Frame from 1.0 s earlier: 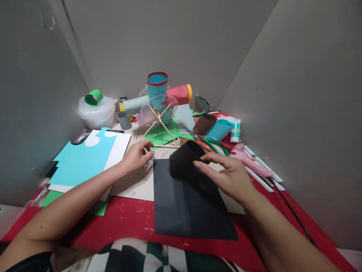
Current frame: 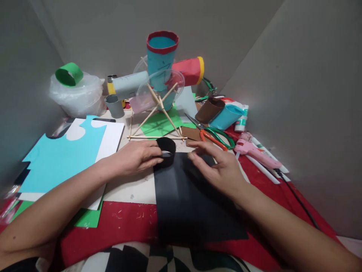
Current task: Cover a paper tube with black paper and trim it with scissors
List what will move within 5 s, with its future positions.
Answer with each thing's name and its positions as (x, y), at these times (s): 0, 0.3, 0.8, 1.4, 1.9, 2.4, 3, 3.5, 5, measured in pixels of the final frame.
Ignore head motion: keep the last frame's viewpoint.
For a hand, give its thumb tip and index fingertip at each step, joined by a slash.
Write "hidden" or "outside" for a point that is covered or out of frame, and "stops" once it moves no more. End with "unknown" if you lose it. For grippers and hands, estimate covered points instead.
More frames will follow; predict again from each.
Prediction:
black paper tube: (166, 151) (162, 153) (165, 155) (169, 157) (169, 157) (168, 161) (168, 162) (162, 158) (163, 150)
pink hot glue gun: (255, 153) (255, 153) (255, 153) (255, 153) (255, 153) (255, 153) (255, 153) (255, 153) (310, 143)
left hand: (162, 161)/(160, 163) (161, 160)/(157, 161) (162, 160)/(168, 153) (152, 136)/(158, 141) (155, 146)/(164, 136) (164, 176)/(170, 132) (165, 174)/(169, 135) (167, 170)/(167, 136) (162, 151)/(163, 151)
right hand: (187, 157)/(183, 147) (180, 175)/(175, 160) (180, 174)/(176, 158) (185, 178)/(177, 163) (189, 181)/(180, 167) (186, 176)/(178, 162) (185, 174)/(179, 161) (183, 176)/(177, 159) (310, 151)/(303, 142)

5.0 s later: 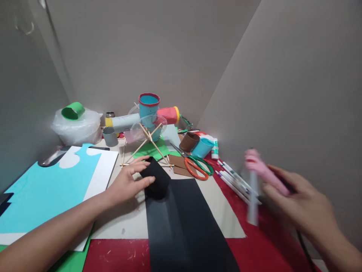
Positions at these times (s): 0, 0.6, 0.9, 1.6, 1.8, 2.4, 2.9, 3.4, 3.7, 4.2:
black paper tube: (156, 178) (160, 179) (165, 183) (162, 185) (158, 180) (155, 176) (154, 178) (154, 179) stops
pink hot glue gun: (264, 172) (219, 174) (202, 174) (195, 169) (213, 182) (209, 202) (208, 206) stops
left hand: (155, 179)/(156, 179) (155, 170)/(156, 174) (159, 173)/(161, 177) (165, 184)/(171, 181) (160, 178)/(164, 175) (158, 173)/(158, 172) (158, 173)/(159, 173) (159, 175)/(160, 177) stops
right hand: (263, 178)/(259, 171) (190, 176)/(191, 168) (182, 174)/(185, 176) (176, 174)/(180, 177) (189, 181)/(189, 186) (193, 202)/(198, 205) (194, 205)/(199, 210) stops

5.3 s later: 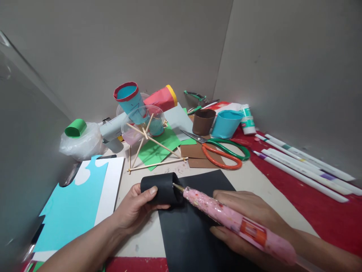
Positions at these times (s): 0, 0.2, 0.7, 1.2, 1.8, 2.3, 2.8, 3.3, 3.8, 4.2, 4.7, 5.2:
black paper tube: (161, 189) (161, 189) (162, 190) (162, 191) (162, 192) (163, 193) (163, 194) stops
left hand: (160, 189)/(167, 187) (159, 189)/(166, 187) (159, 190)/(167, 187) (159, 192)/(167, 189) (160, 194)/(167, 190) (159, 196)/(167, 192) (158, 197)/(167, 194) (156, 198)/(168, 193) (155, 199)/(168, 196) (152, 195)/(165, 192) stops

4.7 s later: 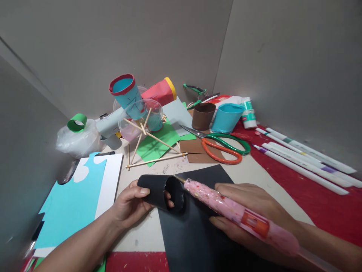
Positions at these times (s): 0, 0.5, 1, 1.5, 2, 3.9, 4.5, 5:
black paper tube: (162, 192) (162, 193) (162, 192) (161, 192) (160, 191) (158, 188) (156, 187) (154, 185)
left hand: (149, 193)/(163, 189) (150, 193)/(166, 188) (148, 192)/(162, 187) (148, 190)/(162, 186) (146, 187)/(159, 186) (141, 182)/(157, 185) (141, 181)/(155, 184) (140, 180)/(153, 182)

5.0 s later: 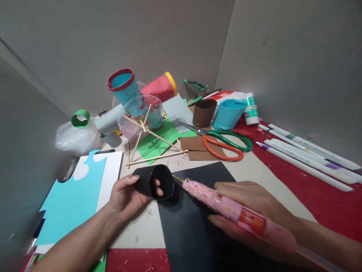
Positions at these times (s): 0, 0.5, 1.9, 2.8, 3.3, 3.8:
left hand: (140, 178)/(153, 179) (138, 177)/(147, 179) (137, 175)/(148, 176) stops
right hand: (206, 207)/(227, 217) (202, 210)/(227, 216) (206, 213)/(229, 218) (205, 219)/(222, 217) unknown

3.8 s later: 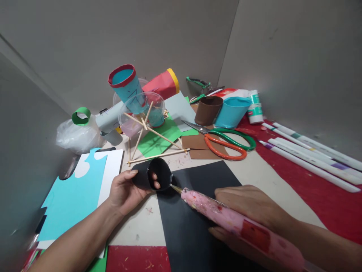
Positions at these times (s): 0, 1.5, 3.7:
left hand: (138, 173)/(149, 174) (138, 173)/(148, 174) (157, 179)/(159, 174)

